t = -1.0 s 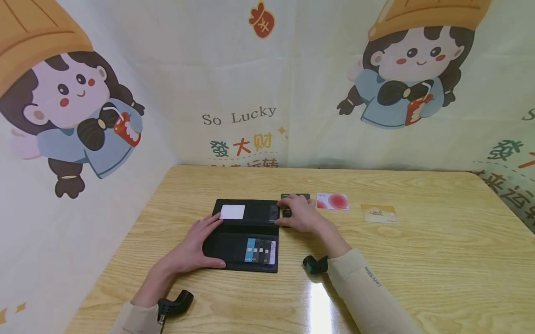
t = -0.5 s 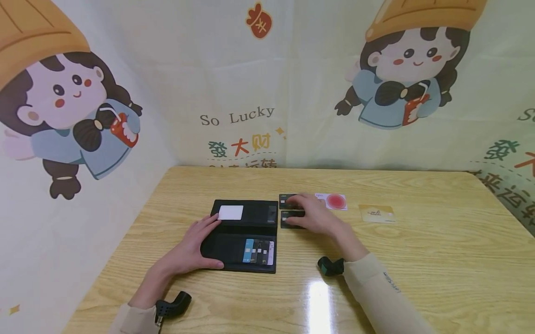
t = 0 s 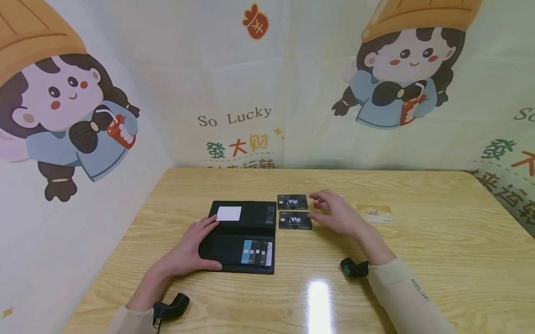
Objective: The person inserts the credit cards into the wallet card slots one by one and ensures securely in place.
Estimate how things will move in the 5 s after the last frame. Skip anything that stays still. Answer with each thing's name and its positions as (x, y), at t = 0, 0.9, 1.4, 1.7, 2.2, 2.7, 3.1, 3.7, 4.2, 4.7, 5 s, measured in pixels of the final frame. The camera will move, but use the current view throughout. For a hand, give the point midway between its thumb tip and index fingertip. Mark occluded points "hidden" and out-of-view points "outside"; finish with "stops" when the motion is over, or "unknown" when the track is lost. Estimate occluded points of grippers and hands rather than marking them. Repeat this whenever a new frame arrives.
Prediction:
gold card: (375, 213) (375, 213) (372, 215) (374, 213) (376, 212) (376, 214) (376, 214) (373, 214) (365, 209) (333, 206) (314, 204)
right hand: (310, 207) (366, 213) (378, 217) (386, 218) (391, 218) (391, 218) (388, 218) (384, 217) (377, 212) (344, 209) (326, 207)

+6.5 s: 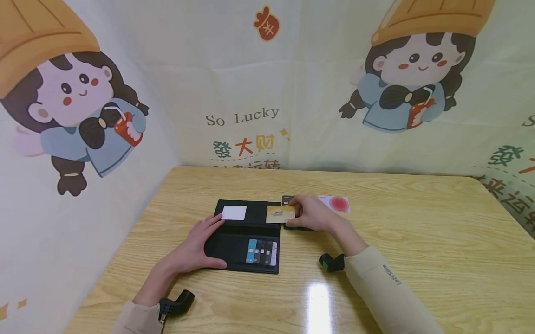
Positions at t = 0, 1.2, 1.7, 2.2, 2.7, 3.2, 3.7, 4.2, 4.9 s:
gold card: (281, 214) (274, 215) (271, 215) stops
right hand: (287, 217) (281, 219) (275, 218) (273, 218) (277, 216) (297, 220) (309, 224) stops

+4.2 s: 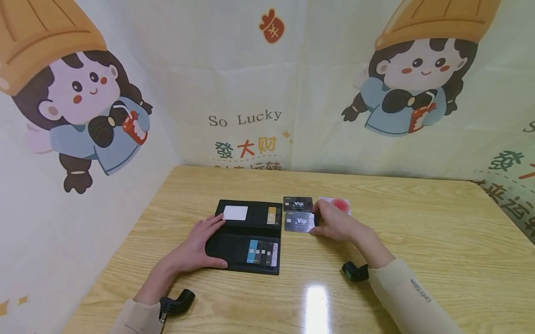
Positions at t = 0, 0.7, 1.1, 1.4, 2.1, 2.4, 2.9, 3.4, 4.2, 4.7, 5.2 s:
black VIP card: (300, 222) (301, 224) (301, 219) (296, 214) (282, 211) (279, 213) (275, 214) (275, 215) (271, 214) stops
right hand: (312, 224) (310, 228) (310, 224) (306, 217) (291, 215) (287, 217) (282, 217) (287, 218) (277, 217) (270, 218) (269, 219)

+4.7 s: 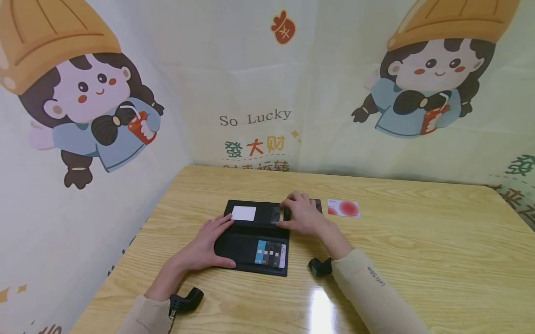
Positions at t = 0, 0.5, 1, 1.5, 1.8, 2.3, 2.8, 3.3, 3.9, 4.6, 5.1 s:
black VIP card: (311, 205) (311, 205) (311, 205) (312, 209) (311, 209) (305, 208) (305, 210) (306, 212) (307, 211) (302, 210) (286, 212)
right hand: (278, 218) (276, 219) (299, 211) (314, 209) (315, 212) (315, 209) (314, 212) (315, 214) (315, 212) (309, 209) (291, 213)

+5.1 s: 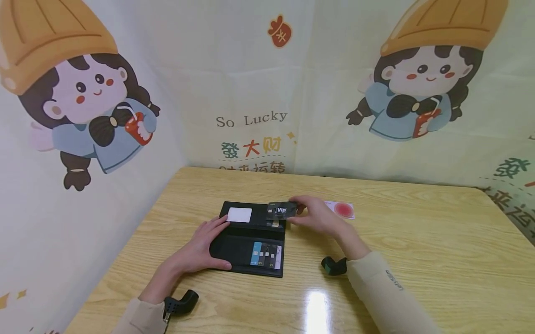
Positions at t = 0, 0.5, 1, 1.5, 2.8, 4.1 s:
black VIP card: (282, 211) (278, 216) (276, 216) (274, 214) (269, 215) (267, 215)
right hand: (287, 214) (282, 219) (283, 219) (285, 217) (270, 218) (268, 216)

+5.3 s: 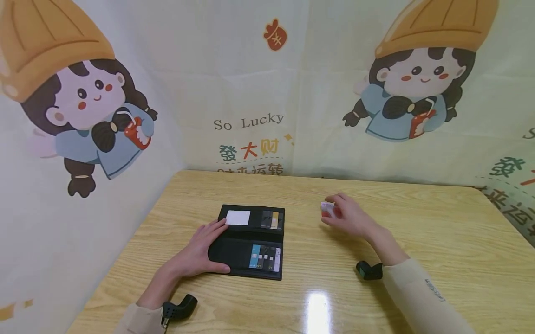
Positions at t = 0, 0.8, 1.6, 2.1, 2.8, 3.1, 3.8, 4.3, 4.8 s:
pink and red card: (334, 211) (334, 209) (336, 210) (338, 211) (336, 209) (332, 207) (307, 206) (290, 205) (275, 209)
right hand: (325, 211) (342, 209) (347, 214) (347, 214) (345, 214) (341, 212) (315, 210) (296, 209) (282, 212)

